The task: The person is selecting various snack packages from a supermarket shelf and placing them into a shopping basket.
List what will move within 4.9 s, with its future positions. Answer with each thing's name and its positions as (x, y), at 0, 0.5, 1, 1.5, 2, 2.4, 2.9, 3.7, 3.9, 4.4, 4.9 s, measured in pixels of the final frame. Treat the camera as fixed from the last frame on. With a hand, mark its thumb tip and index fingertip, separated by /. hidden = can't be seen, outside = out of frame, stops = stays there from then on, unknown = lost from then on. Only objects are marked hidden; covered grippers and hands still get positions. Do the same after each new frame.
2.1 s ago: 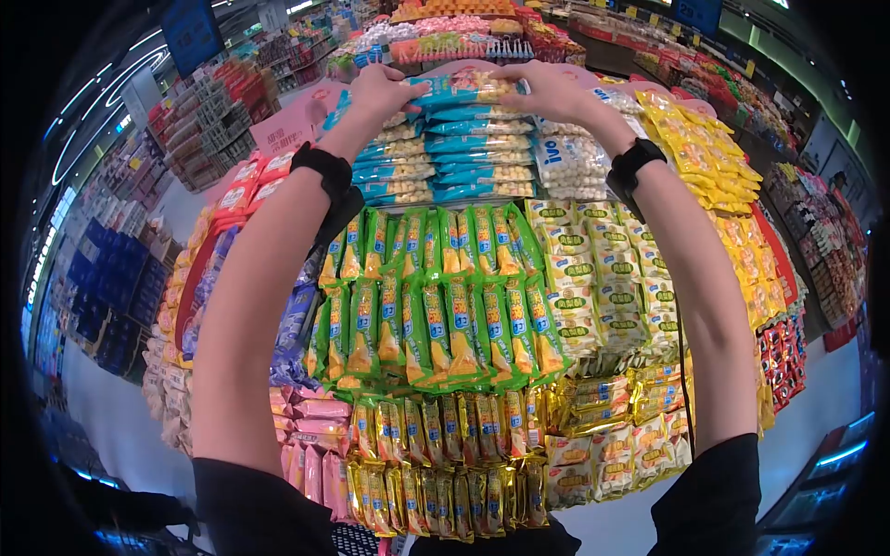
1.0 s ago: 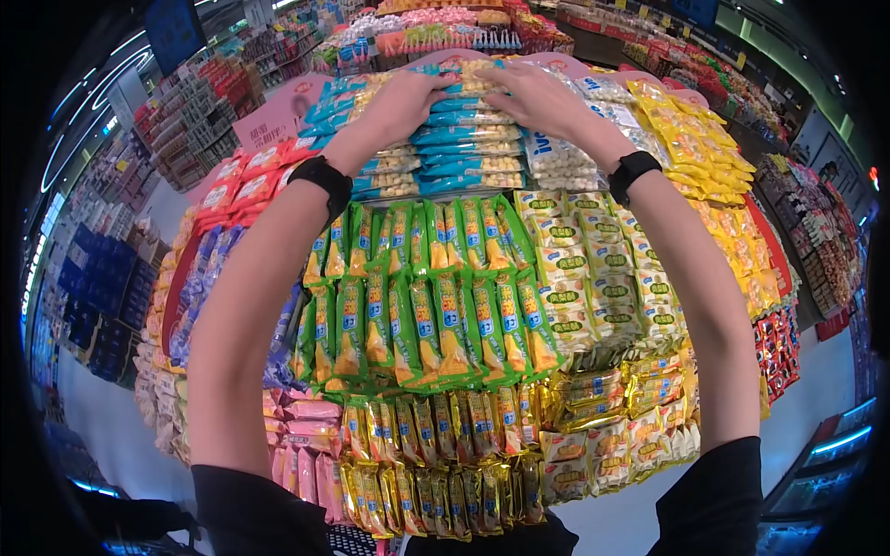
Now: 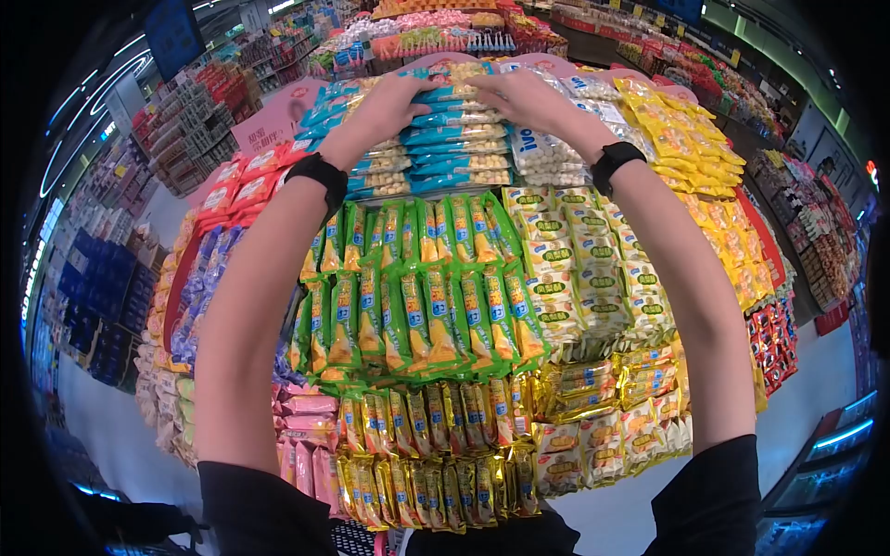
black shopping basket with pink handle: (356, 539) (356, 539) (356, 539) (356, 539) (356, 539) (356, 539) (356, 539) outside outside outside outside
left hand: (436, 111)/(440, 80) (433, 137)/(449, 79) (447, 138)/(445, 75) (462, 122)/(457, 57) (493, 137)/(474, 104) (541, 525)/(532, 485) outside outside outside outside outside
right hand: (476, 104)/(464, 78) (481, 133)/(466, 79) (479, 135)/(456, 78) (475, 121)/(464, 63) (561, 170)/(544, 125) (652, 429)/(650, 399) outside outside outside outside outside

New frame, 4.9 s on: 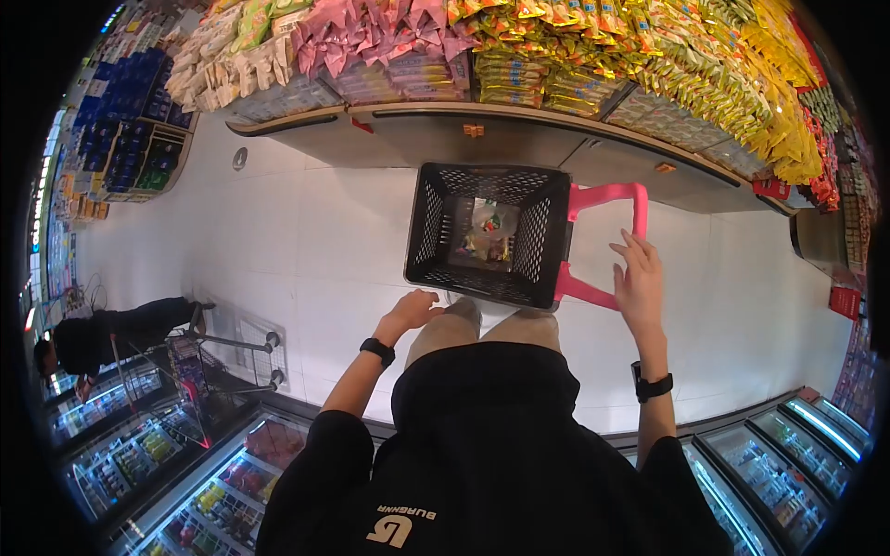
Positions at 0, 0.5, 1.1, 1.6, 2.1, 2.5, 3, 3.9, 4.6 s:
black shopping basket with pink handle: (489, 234) (477, 210) stops
clear plastic bag of snacks: (487, 236) (489, 229) (483, 241) (483, 242) (484, 240) (487, 238) (495, 218) (495, 218) hidden
small green and white snack packet: hidden hidden hidden (478, 240) (482, 236) (487, 235) (478, 236) (514, 256) (785, 264)
left hand: (441, 310)/(435, 302) (475, 239)/(471, 240) (469, 235)/(465, 235) (464, 236)/(461, 233) (467, 240)/(461, 235) (469, 246)/(466, 241) (479, 246)/(473, 233) (511, 248)/(504, 244) (787, 267)/(785, 251)
right hand: (619, 265)/(617, 246) (507, 239)/(509, 236) (483, 230)/(486, 228) (478, 229)/(482, 230) (489, 232)/(489, 235) (496, 230)/(498, 232) (486, 241)/(487, 241) (520, 261)/(524, 253) (790, 272)/(790, 257)

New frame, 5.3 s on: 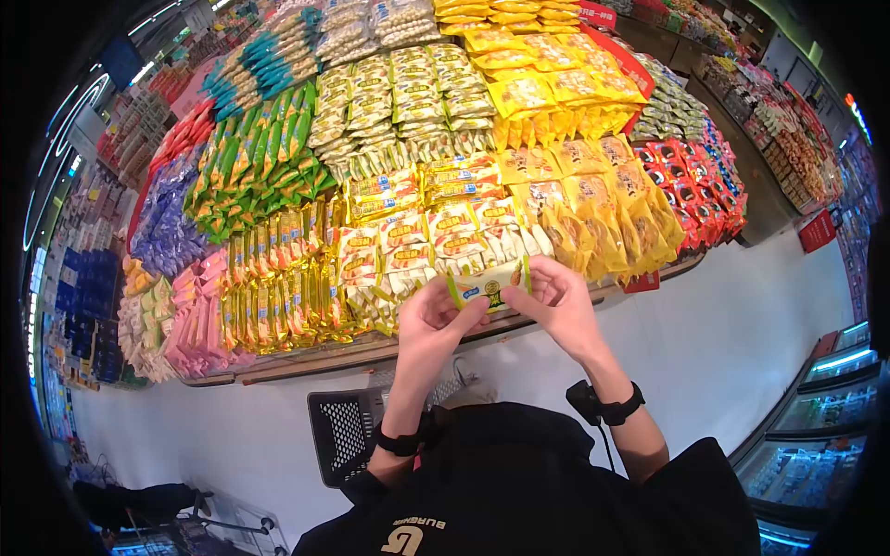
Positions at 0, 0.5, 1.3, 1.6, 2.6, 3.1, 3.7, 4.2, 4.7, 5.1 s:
small green and white snack packet: (488, 285) (451, 230) (447, 219) (441, 214) (448, 212) (444, 209) (445, 197) (456, 186) (434, 217) (464, 185)
left hand: (483, 301)/(475, 280) (443, 242)/(435, 215) (448, 228)/(436, 198) (439, 217)/(427, 190) (438, 208)/(437, 203) (442, 211)/(420, 181) (423, 189)/(424, 171) (427, 197)/(425, 178) (437, 217)/(430, 193) (453, 199)/(449, 171)
right hand: (504, 294)/(504, 275) (462, 237)/(462, 214) (461, 221)/(459, 191) (460, 232)/(447, 204) (454, 205)/(449, 207) (453, 224)/(456, 197) (457, 205)/(448, 194) (464, 201)/(464, 187) (458, 237)/(451, 222) (479, 198)/(466, 170)

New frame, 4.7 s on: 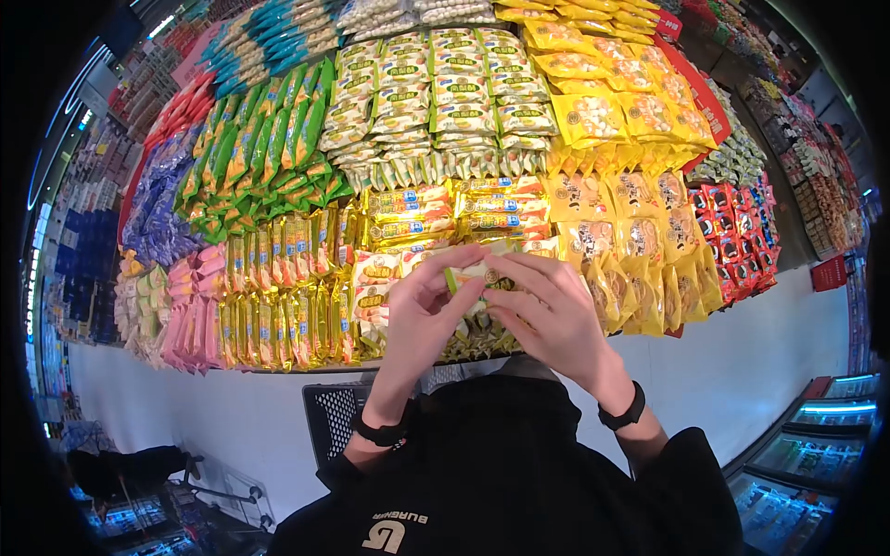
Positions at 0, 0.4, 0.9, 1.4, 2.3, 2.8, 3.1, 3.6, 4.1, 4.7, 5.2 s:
small green and white snack packet: (476, 281) (521, 257) (528, 105) stops
left hand: (479, 283)/(473, 246) (506, 274)/(505, 233) (523, 120)/(519, 88) (513, 118)/(498, 111) (521, 112)/(512, 79) (522, 117)/(512, 79) (518, 132)/(513, 79) (521, 137)/(514, 79) (523, 123)/(512, 80) (530, 119)/(517, 75) (518, 398)/(526, 376)
right hand: (502, 311)/(498, 296) (539, 280)/(530, 244) (535, 123)/(533, 93) (538, 120)/(538, 106) (535, 114)/(524, 78) (534, 120)/(525, 79) (534, 136)/(524, 77) (536, 137)/(526, 78) (532, 118)/(527, 80) (534, 111)/(527, 70) (589, 400)/(571, 384)

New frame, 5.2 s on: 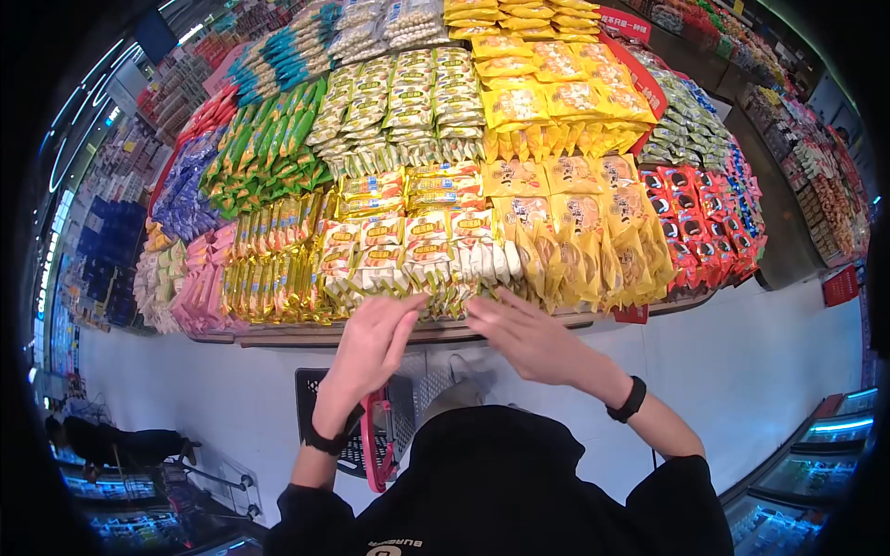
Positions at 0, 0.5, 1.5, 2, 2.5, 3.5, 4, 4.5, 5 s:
black shopping basket with pink handle: (350, 421) (362, 422) (374, 420) (382, 416) (382, 416) (382, 416) (372, 409) (379, 413) (357, 411)
clear plastic bag of snacks: hidden hidden (401, 411) (401, 411) (394, 401) (335, 432) (377, 467) (493, 441) (466, 405)
left hand: (412, 315)/(421, 297) (388, 470)/(369, 460) (343, 508)/(341, 509) (342, 463)/(344, 463) (384, 410)/(385, 409) (323, 464)/(321, 453) (398, 484)/(394, 463) (440, 440)/(427, 414) (390, 453)/(382, 432)
right hand: (503, 345)/(476, 321) (460, 481)/(435, 473) (424, 441)/(425, 417) (366, 454)/(358, 444) (398, 409)/(395, 405) (344, 453)/(345, 446) (363, 506)/(372, 498) (496, 441)/(499, 435) (498, 420)/(491, 415)

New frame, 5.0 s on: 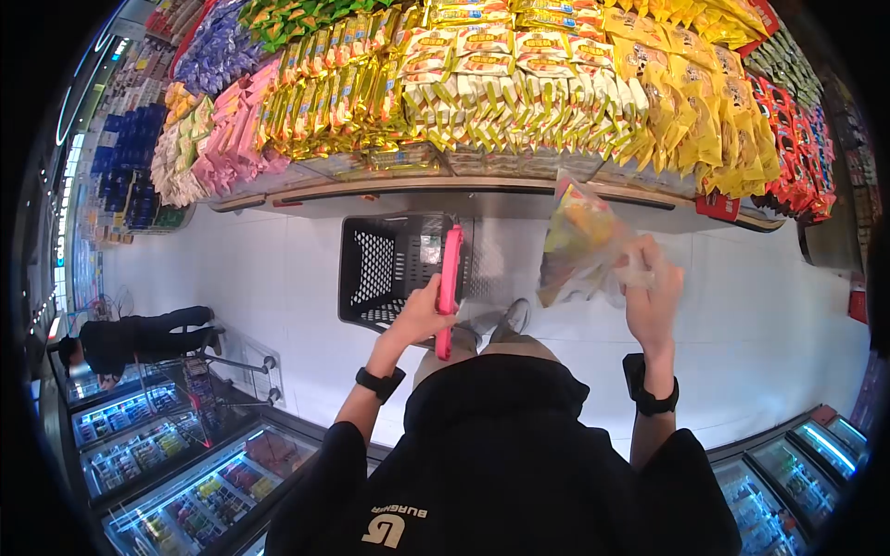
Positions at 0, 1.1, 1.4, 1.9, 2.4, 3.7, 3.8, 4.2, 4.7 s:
black shopping basket with pink handle: (400, 274) (346, 260) stops
clear plastic bag of snacks: (584, 247) (582, 37) outside outside (357, 2) outside outside outside (457, 26)
long gold snack packet: hidden hidden hidden hidden hidden (416, 18) (428, 16) outside (379, 9)
left hand: (454, 315)/(446, 288) (429, 118)/(406, 70) (372, 18)/(376, 12) (339, 70)/(311, 54) (361, 79)/(305, 43) (410, 70)/(364, 18) (409, 71)/(364, 18) (415, 70)/(391, 8) (441, 76)/(440, 33)
right hand: (632, 266)/(624, 259) outside unknown

